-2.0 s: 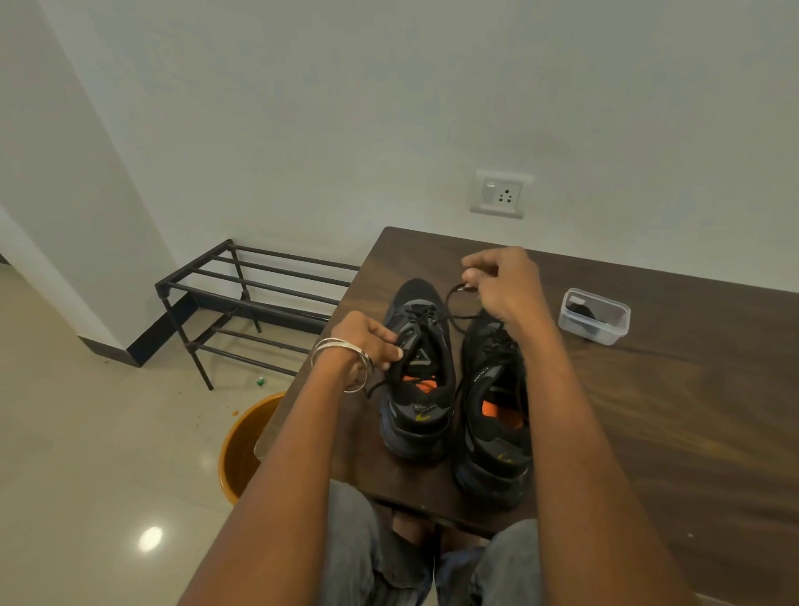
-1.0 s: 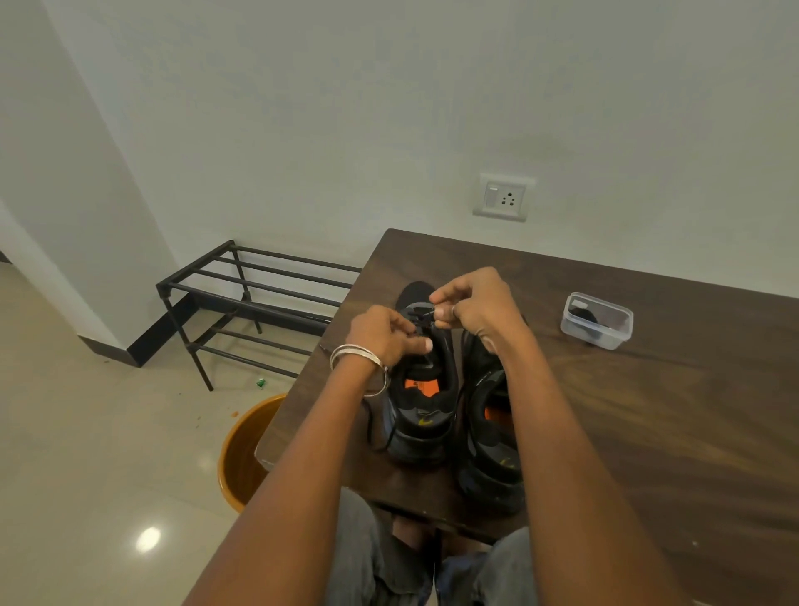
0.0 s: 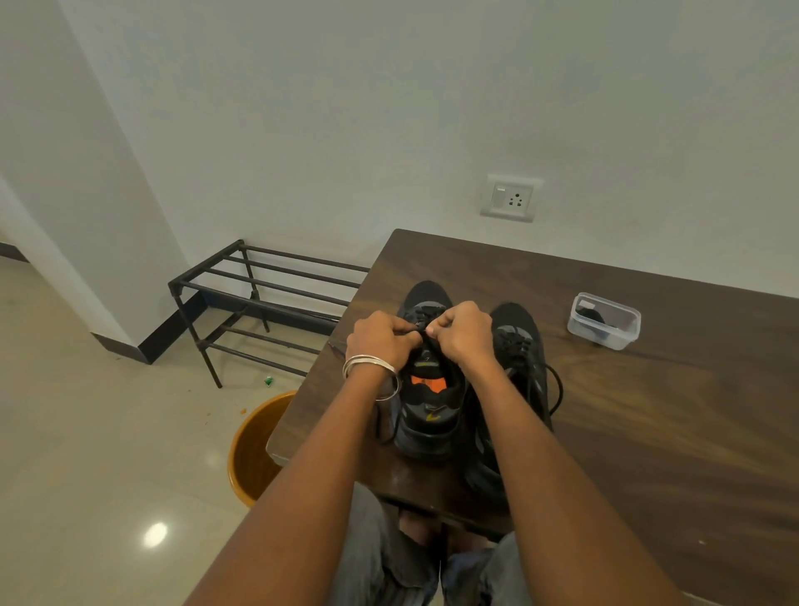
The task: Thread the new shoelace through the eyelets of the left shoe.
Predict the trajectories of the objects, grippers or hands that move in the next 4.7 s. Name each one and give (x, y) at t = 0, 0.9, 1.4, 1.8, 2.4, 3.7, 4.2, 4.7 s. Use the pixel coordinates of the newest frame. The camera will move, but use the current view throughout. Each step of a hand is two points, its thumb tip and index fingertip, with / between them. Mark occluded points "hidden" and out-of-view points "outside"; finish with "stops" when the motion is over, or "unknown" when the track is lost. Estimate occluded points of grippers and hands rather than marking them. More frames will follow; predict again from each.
black shoelace: (423, 330) (420, 328) (421, 326) (407, 322) (387, 319) (412, 320) (406, 317) (401, 345)
left hand: (417, 330)/(415, 323) (412, 318)/(410, 346) (415, 324)/(415, 329) (385, 304)/(385, 316) (368, 259)/(375, 264) (403, 308)/(405, 318) (396, 283)/(404, 295) (397, 348)/(393, 353)
right hand: (431, 327)/(430, 331) (436, 335)/(432, 336) (424, 342)/(433, 317) (428, 347)/(456, 312) (424, 349)/(453, 298) (421, 353)/(459, 298) (422, 351)/(468, 299) (422, 350)/(456, 309)

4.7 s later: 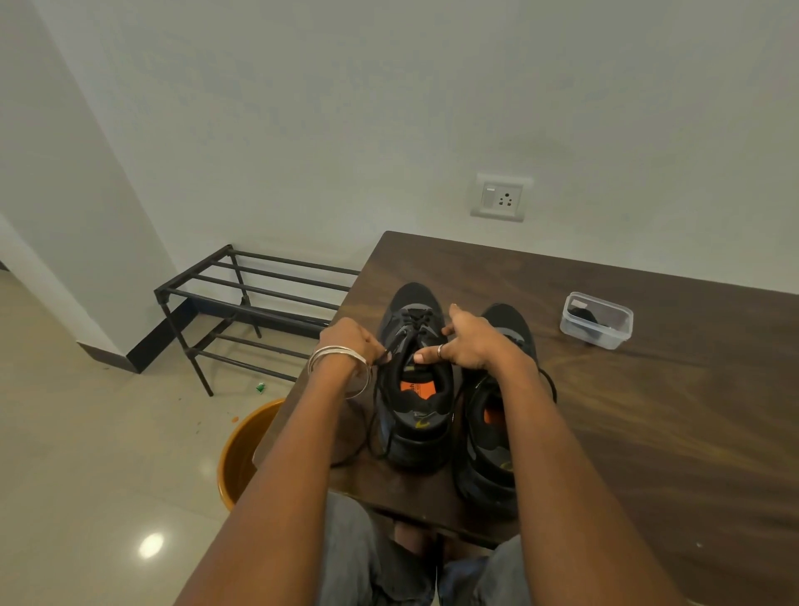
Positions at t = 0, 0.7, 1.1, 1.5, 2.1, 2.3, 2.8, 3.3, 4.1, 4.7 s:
black shoelace: (390, 350) (401, 293) (383, 273) (409, 306) (409, 308) (417, 308) (423, 335) (433, 336) (430, 334) (433, 327)
left hand: (386, 353)/(381, 358) (391, 253)/(401, 245) (342, 247)/(356, 256) (369, 294)/(366, 287) (387, 295)/(383, 293) (411, 306)/(410, 278) (416, 329)/(417, 333) (423, 331)/(422, 336) (422, 333)/(422, 338) (429, 350)/(414, 334)
right hand: (411, 354)/(446, 311) (426, 282)/(413, 289) (437, 289)/(432, 300) (460, 296)/(451, 294) (439, 303)/(433, 304) (432, 303)/(436, 299) (423, 358)/(431, 342) (439, 353)/(440, 346) (447, 343)/(434, 351) (445, 320)/(449, 325)

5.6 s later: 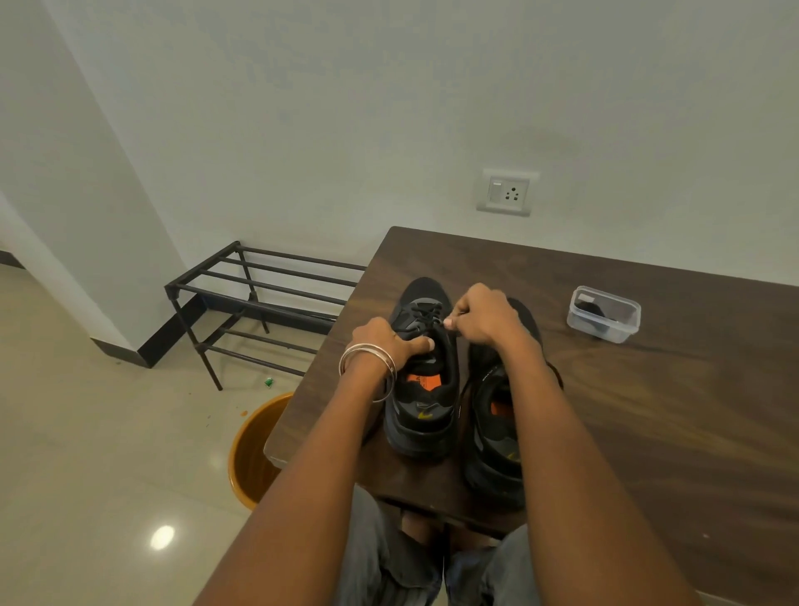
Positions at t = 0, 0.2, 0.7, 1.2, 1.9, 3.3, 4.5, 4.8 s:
black shoelace: (439, 324) (457, 293) (442, 324) (455, 311) (438, 323) (425, 328) (463, 326) (428, 312)
left hand: (430, 341)/(397, 348) (434, 342)/(396, 347) (432, 344)/(410, 323) (433, 348)/(406, 336) (387, 341)/(385, 354) (357, 322)/(349, 335) (432, 344)/(410, 323) (425, 338)/(414, 332)
right hand: (444, 323)/(450, 329) (478, 262)/(470, 271) (448, 328)/(456, 319) (463, 301)/(465, 293) (469, 316)/(472, 308) (473, 319)/(476, 309) (507, 252)/(497, 271) (434, 308)/(425, 312)

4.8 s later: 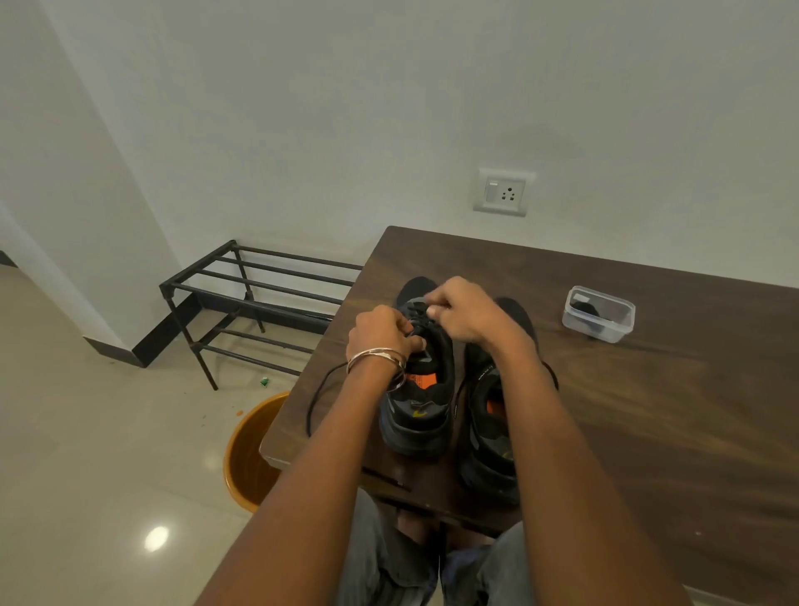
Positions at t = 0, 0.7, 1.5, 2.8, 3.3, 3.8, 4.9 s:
black shoelace: (424, 311) (416, 321) (409, 327) (409, 322) (381, 318) (396, 313) (400, 322)
left hand: (422, 338)/(410, 332) (418, 334)/(411, 331) (402, 322)/(403, 327) (394, 313)/(388, 323) (375, 274)/(371, 280) (392, 317)/(392, 308) (389, 312)/(390, 318)
right hand: (431, 307)/(422, 311) (426, 316)/(419, 311) (409, 331)/(420, 340) (420, 350)/(436, 295) (417, 354)/(432, 301) (421, 353)/(434, 304) (424, 352)/(434, 319)

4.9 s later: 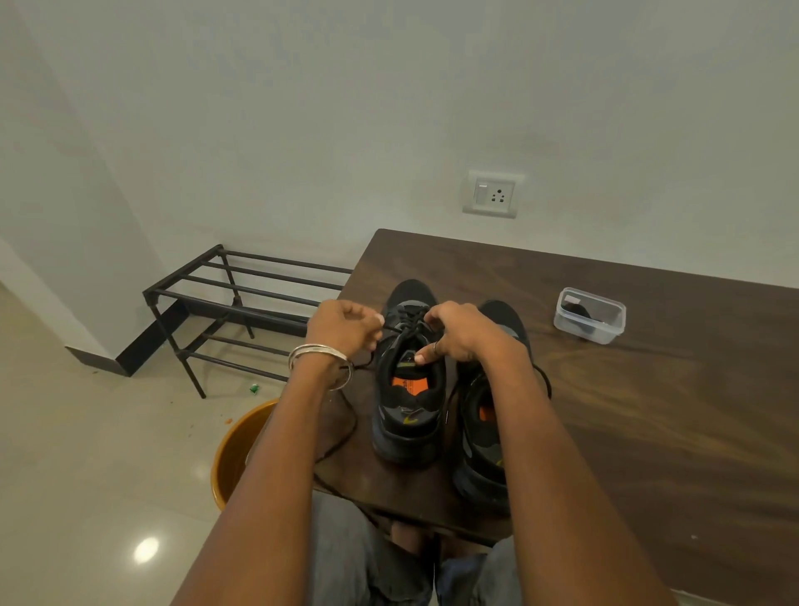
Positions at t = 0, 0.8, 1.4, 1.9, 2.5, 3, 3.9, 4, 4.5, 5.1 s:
black shoelace: (390, 327) (417, 289) (405, 303) (414, 310) (420, 339) (423, 336) (428, 335) (427, 332) (460, 295) (428, 331)
left hand: (379, 318)/(379, 324) (363, 295)/(361, 288) (372, 289)/(372, 293) (411, 317)/(414, 311) (414, 335)/(410, 333) (415, 333)/(411, 338) (424, 344)/(423, 342) (423, 342)/(420, 342) (418, 355)/(402, 328) (413, 362)/(380, 319)
right hand: (415, 358)/(425, 324) (479, 285)/(464, 281) (441, 307)/(431, 306) (420, 312)/(433, 303) (425, 348)/(430, 342) (426, 349)/(428, 341) (435, 344)/(435, 342) (436, 338)/(435, 340) (504, 257)/(493, 251) (439, 331)/(438, 334)

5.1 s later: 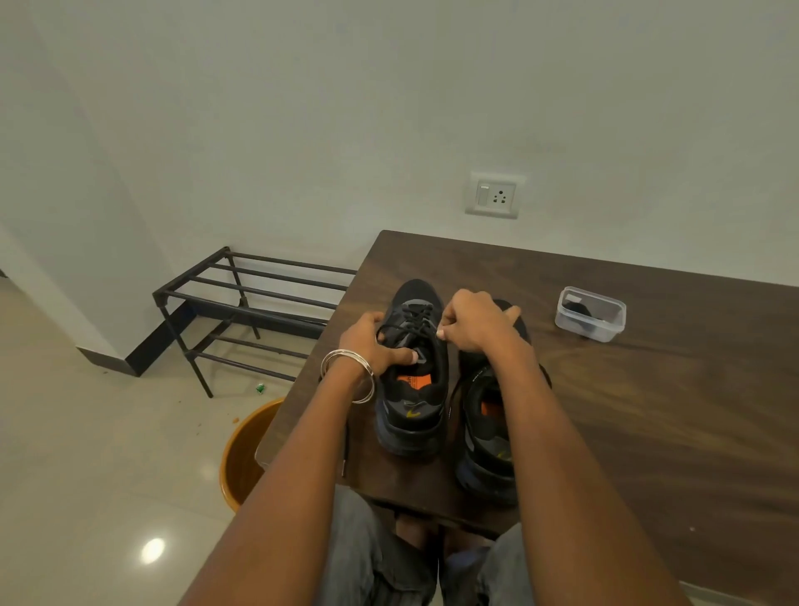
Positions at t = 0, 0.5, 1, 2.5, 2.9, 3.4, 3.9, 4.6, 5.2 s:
black shoelace: (431, 329) (424, 329) (429, 331) (414, 313) (417, 308) (422, 307) (435, 325) (415, 317) (412, 327)
left hand: (417, 358)/(384, 317) (400, 345)/(397, 336) (382, 327)/(382, 336) (410, 308)/(405, 275) (409, 300)/(411, 298) (412, 301)/(411, 304) (413, 299)/(412, 300) (394, 314)/(391, 288) (366, 334)/(367, 336)
right hand: (442, 328)/(440, 332) (469, 316)/(461, 301) (470, 328)/(465, 326) (416, 312)/(406, 301) (412, 322)/(415, 331) (433, 303)/(430, 289) (443, 313)/(459, 304) (432, 305)/(429, 309) (449, 329)/(450, 334)

